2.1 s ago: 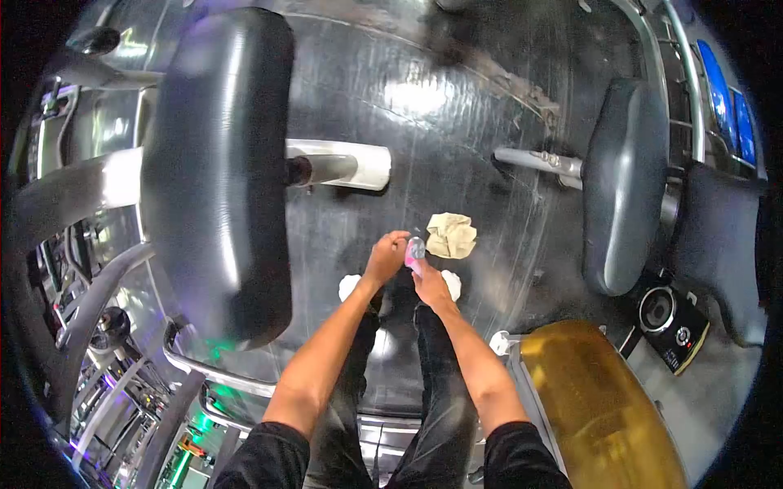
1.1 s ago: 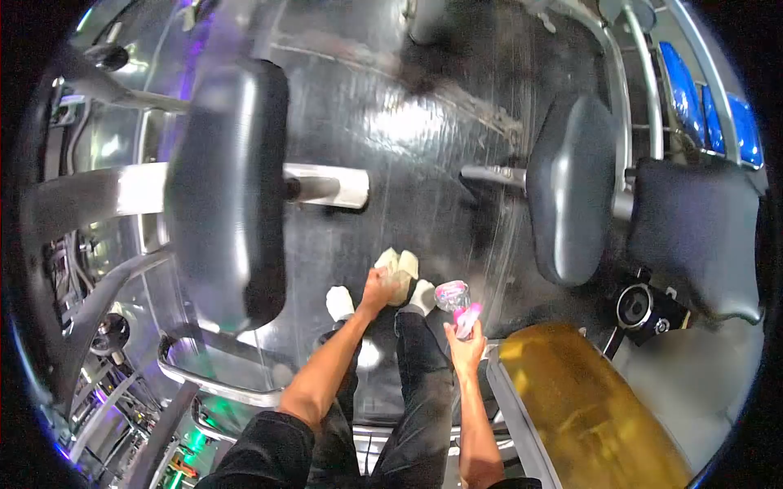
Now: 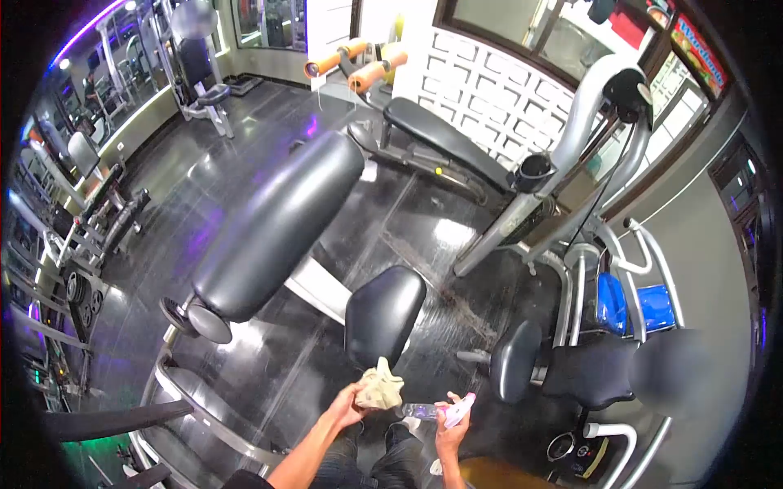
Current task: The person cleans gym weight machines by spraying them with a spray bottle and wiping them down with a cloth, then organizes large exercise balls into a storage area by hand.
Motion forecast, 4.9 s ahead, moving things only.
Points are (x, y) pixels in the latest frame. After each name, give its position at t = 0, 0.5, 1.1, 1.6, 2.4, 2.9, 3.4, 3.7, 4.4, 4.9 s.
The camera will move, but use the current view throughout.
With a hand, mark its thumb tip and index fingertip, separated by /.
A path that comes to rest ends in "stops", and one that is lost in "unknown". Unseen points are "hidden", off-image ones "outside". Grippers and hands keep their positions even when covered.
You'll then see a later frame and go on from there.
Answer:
beige cleaning cloth: (380, 386) (343, 424) (342, 386) (352, 353) (366, 299) (394, 303) (388, 324) (387, 326) (397, 332) (412, 269)
clear spray bottle with pink nozzle: (438, 411) (419, 437) (448, 415) (424, 380) (391, 350) (399, 381) (401, 367) (406, 371) stops
left hand: (363, 384)/(378, 380) (319, 383)/(355, 398) (326, 355)/(345, 368) (335, 334)/(352, 342) (367, 307)/(358, 298) (398, 311)/(402, 307) (390, 335)/(396, 336) (393, 344)/(399, 345) (401, 354)/(402, 354) (414, 269)/(417, 263)
right hand: (437, 410)/(458, 395) (419, 437)/(420, 420) (437, 406)/(442, 404) (417, 373)/(420, 372) (387, 338)/(390, 345) (398, 371)/(398, 374) (402, 356)/(400, 362) (409, 359)/(407, 365) (412, 363)/(411, 368) (412, 365)/(410, 370)

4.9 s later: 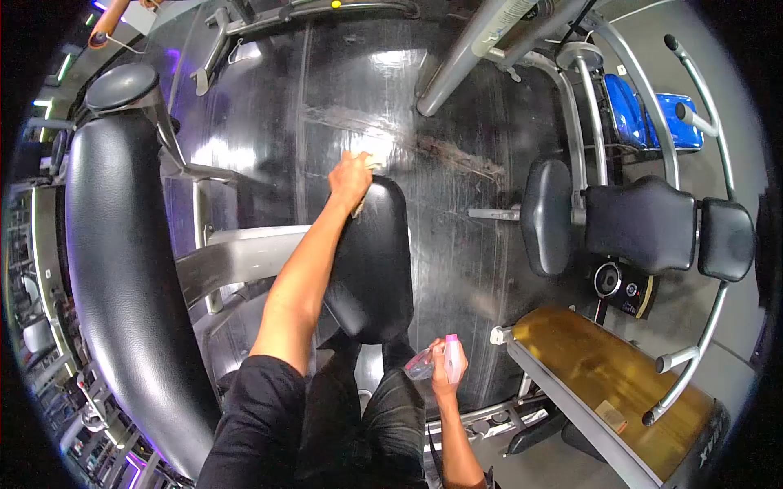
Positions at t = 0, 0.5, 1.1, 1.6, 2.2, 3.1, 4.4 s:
beige cleaning cloth: (363, 177) (317, 260) (331, 275) (343, 309) (388, 367) (377, 293) (364, 184)
clear spray bottle with pink nozzle: (437, 361) (433, 361) (437, 363) (441, 364) (416, 383) (368, 366) (388, 352)
left hand: (368, 170)/(367, 157) (310, 250)/(299, 245) (339, 288)/(324, 272) (347, 319)/(343, 300) (414, 397)/(376, 360) (385, 363)/(348, 332) (403, 342)/(386, 335)
right hand: (437, 346)/(437, 349) (432, 348)/(432, 351) (432, 349)/(434, 351) (433, 351)/(436, 351) (397, 383)/(403, 369) (374, 281)/(374, 262) (365, 186)/(344, 177)

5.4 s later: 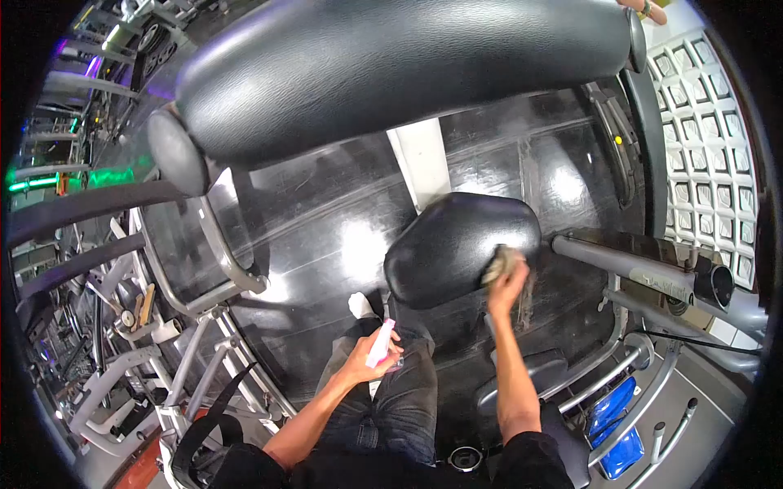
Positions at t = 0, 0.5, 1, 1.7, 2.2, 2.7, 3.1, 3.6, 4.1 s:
beige cleaning cloth: (499, 265) (431, 215) (410, 238) (406, 255) (422, 298) (504, 228) (491, 217) (478, 211) (457, 256)
clear spray bottle with pink nozzle: (383, 346) (348, 357) (350, 360) (342, 365) (335, 365) (344, 358) (358, 352) (375, 351) (364, 346)
left hand: (397, 356)/(397, 336) (363, 365)/(360, 351) (364, 367)/(361, 352) (355, 371)/(350, 357) (350, 371)/(346, 358) (357, 366)/(355, 353) (369, 360)/(369, 346) (387, 359)/(386, 345) (376, 352)/(377, 338)
right hand: (506, 265)/(515, 255) (433, 223)/(426, 212) (393, 238)/(390, 236) (378, 269)/(381, 264) (414, 319)/(406, 315) (500, 237)/(500, 218) (488, 214)/(486, 201) (477, 203)/(474, 194) (463, 268)/(455, 253)

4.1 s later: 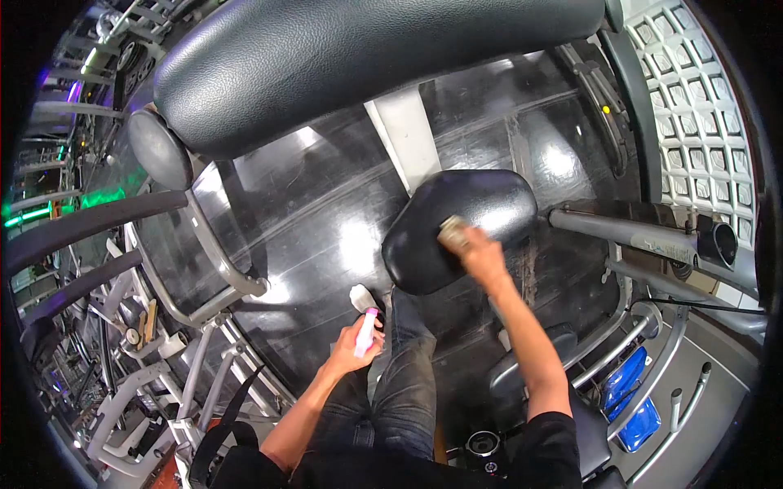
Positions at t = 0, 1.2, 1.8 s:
beige cleaning cloth: (454, 235) (473, 256) (490, 254)
left hand: (380, 340)/(379, 325) (392, 342)/(396, 328) (361, 343)/(364, 328)
right hand: (461, 247)/(451, 232) (472, 271)/(471, 249) (501, 259)/(512, 247)

